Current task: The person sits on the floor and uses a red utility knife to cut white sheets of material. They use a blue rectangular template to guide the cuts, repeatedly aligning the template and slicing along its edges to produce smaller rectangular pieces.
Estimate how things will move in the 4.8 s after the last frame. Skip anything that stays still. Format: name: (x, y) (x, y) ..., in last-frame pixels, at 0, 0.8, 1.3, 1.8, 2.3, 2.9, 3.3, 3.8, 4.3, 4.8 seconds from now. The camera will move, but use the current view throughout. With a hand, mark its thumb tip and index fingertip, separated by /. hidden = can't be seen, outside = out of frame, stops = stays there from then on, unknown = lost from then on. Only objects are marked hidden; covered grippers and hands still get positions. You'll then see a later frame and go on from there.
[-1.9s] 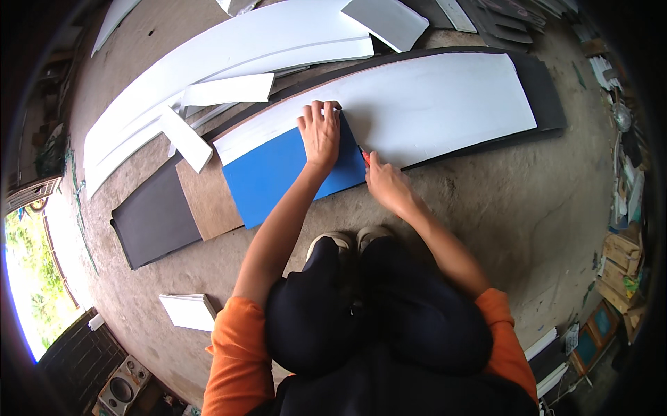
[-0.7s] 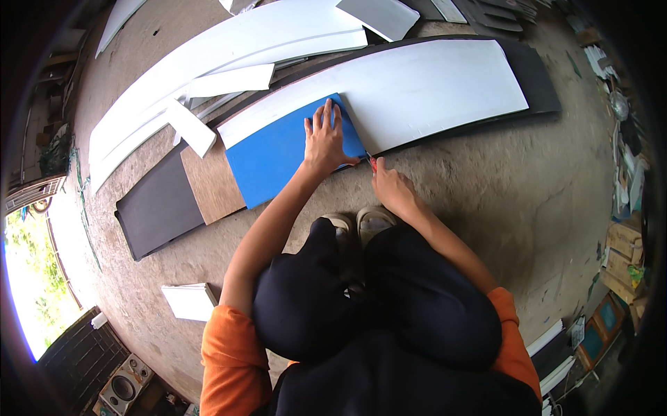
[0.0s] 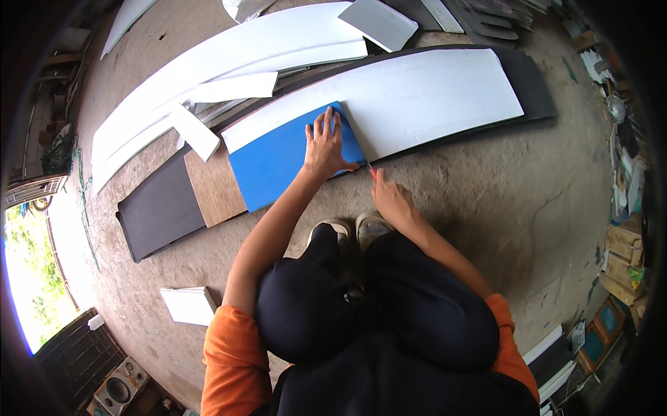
blue rectangular template: (292, 158) (293, 154) (285, 127) (285, 128) (282, 136) (286, 125) stops
red utility knife: (373, 174) (370, 140) (362, 124) (359, 127) (364, 122) (371, 117) (362, 110) (351, 108) (336, 96) (352, 128)
left hand: (354, 166)/(335, 114) (248, 176)/(225, 179) (244, 150)/(215, 150) (245, 152)/(215, 153) (245, 154)/(215, 151) (302, 98)/(292, 77) (317, 82)/(313, 82) stops
right hand: (375, 188)/(383, 176) (357, 145)/(363, 134) (350, 129)/(356, 117) (347, 134)/(355, 122) unknown

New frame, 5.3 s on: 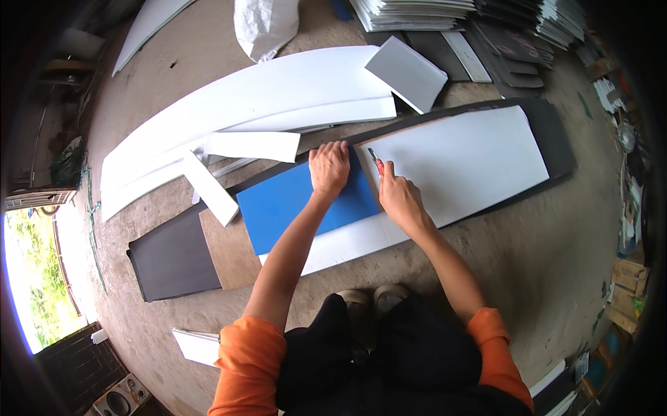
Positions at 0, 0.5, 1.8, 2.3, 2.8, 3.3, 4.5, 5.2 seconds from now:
blue rectangular template: (308, 199) (308, 199) (308, 199) (308, 199) (309, 202) (307, 203) (203, 238) (203, 238)
red utility knife: (380, 166) (360, 162) (364, 164) (367, 175) (385, 228) (422, 220) (384, 251) (402, 195)
left hand: (344, 144)/(340, 149) (342, 143)/(339, 149) (339, 141)/(338, 147) (350, 143)/(339, 150) (349, 143)/(337, 150) (372, 187)/(364, 168) (353, 225)/(359, 213) (340, 181)/(325, 150)
right hand: (381, 181)/(389, 174) (366, 177)/(370, 165) (368, 177)/(375, 164) (371, 186)/(375, 182) (389, 243)/(395, 235) (420, 234)/(428, 229) (387, 252)/(381, 243) (402, 213)/(402, 193)

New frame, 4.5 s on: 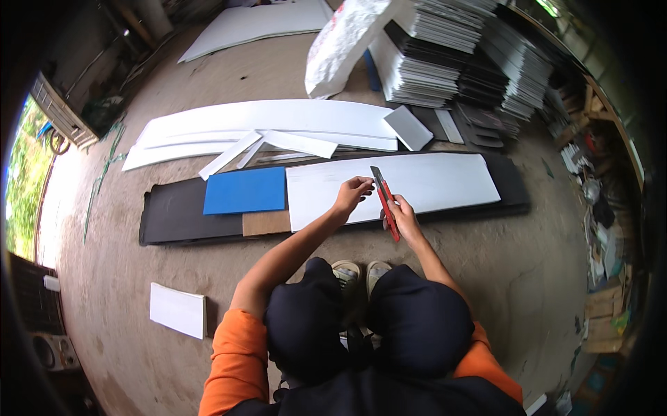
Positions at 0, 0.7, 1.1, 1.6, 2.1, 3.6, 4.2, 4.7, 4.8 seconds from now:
red utility knife: (386, 203) (395, 197) (410, 191) (427, 160) (395, 178) (373, 193) (369, 191) stops
white foam sheet: (391, 188) (391, 188) (389, 194) (380, 134) (371, 165) (369, 172) stops
left hand: (370, 181)/(372, 181) (354, 181)/(349, 160) (378, 178)/(361, 166) (372, 127)/(355, 109) (359, 155)/(352, 146) (361, 167)/(358, 160) (372, 161)/(364, 154) stops
right hand: (388, 200)/(384, 200) (394, 208)/(395, 196) (410, 201)/(411, 193) (427, 177)/(425, 168) (398, 191)/(403, 190) (379, 203)/(381, 201) (374, 199)/(376, 197) stops

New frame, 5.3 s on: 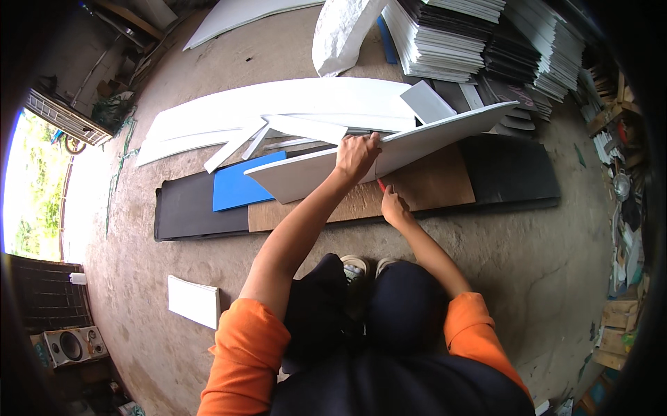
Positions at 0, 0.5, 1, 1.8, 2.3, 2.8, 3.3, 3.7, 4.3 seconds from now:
red utility knife: (381, 186) (384, 186) (388, 196) (411, 230) (472, 130) (405, 147) (386, 178) (398, 171) (369, 175)
white foam sheet: (377, 159) (382, 157) (311, 166) (310, 160) (341, 160) (325, 180) (324, 192) (335, 188) (312, 196)
left hand: (381, 151)/(375, 139) (384, 148)/(379, 138) (372, 137)/(365, 121) (322, 121)/(321, 108) (299, 103)/(294, 96) (317, 132)/(295, 110) (287, 199)/(267, 198) (296, 201)/(277, 190) (276, 201)/(256, 194)
right hand: (387, 195)/(391, 190) (389, 197)/(392, 187) (391, 205)/(396, 199) (420, 239)/(425, 238) (457, 145)/(461, 152) (380, 166)/(395, 163) (369, 185)/(381, 186) (388, 180)/(395, 181) (370, 186)/(372, 181)

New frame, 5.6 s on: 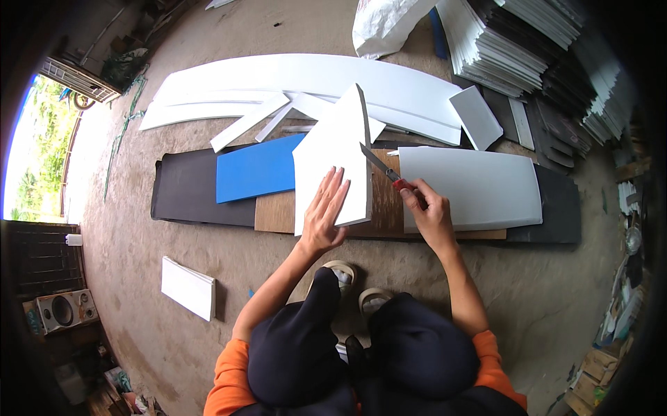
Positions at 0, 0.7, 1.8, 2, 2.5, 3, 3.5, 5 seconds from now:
blue rectangular template: (261, 168) (261, 168) (261, 168) (261, 168) (261, 168) (261, 168) (262, 166) (340, 199)
red utility knife: (395, 179) (330, 167) (353, 126) (386, 135) (418, 188) (412, 188) (422, 210) (422, 210)
white foam sheet: (333, 164) (294, 161) (315, 165) (333, 170) (342, 186) (340, 186) (336, 185) (343, 159)
left hand: (337, 223)/(349, 179) (315, 196)/(305, 171) (342, 207)/(347, 171) (357, 208)/(365, 171) (361, 226)/(374, 198) (318, 208)/(309, 194) (228, 198)/(219, 202) (292, 202)/(277, 190)
right hand: (402, 190)/(404, 190) (356, 173)/(367, 170) (371, 133)/(379, 138) (399, 142)/(389, 151) (418, 193)/(424, 200) (413, 204)/(426, 182) (328, 212)/(326, 187) (393, 216)/(402, 195)

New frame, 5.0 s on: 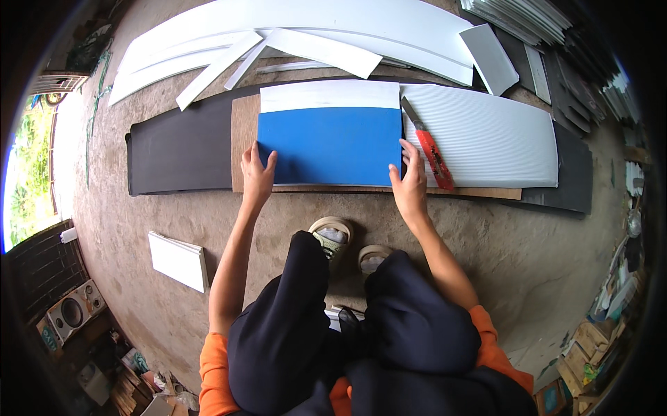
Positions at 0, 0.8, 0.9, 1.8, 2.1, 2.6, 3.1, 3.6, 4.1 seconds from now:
blue rectangular template: (329, 147) (315, 146) (315, 140) (316, 142) (320, 145) (312, 140) (264, 185) (262, 188) (283, 150)
white foam sheet: (329, 99) (316, 89) (314, 84) (318, 111) (323, 124) (325, 92) (316, 117) (282, 126) (367, 149)
left hand: (273, 154)/(254, 142) (249, 148)/(245, 134) (247, 148)/(239, 129) (257, 154)/(238, 133) (265, 156)/(257, 141) (254, 154)/(227, 128) (260, 144)/(250, 103) (270, 153)/(210, 117) (272, 140)/(237, 109)
right hand: (394, 165)/(405, 141) (396, 141)/(409, 118) (393, 139)/(404, 113) (384, 137)/(410, 115) (385, 141)/(399, 133) (383, 141)/(394, 120) (356, 136)/(355, 81) (330, 132)/(317, 101) (342, 66)/(339, 30)

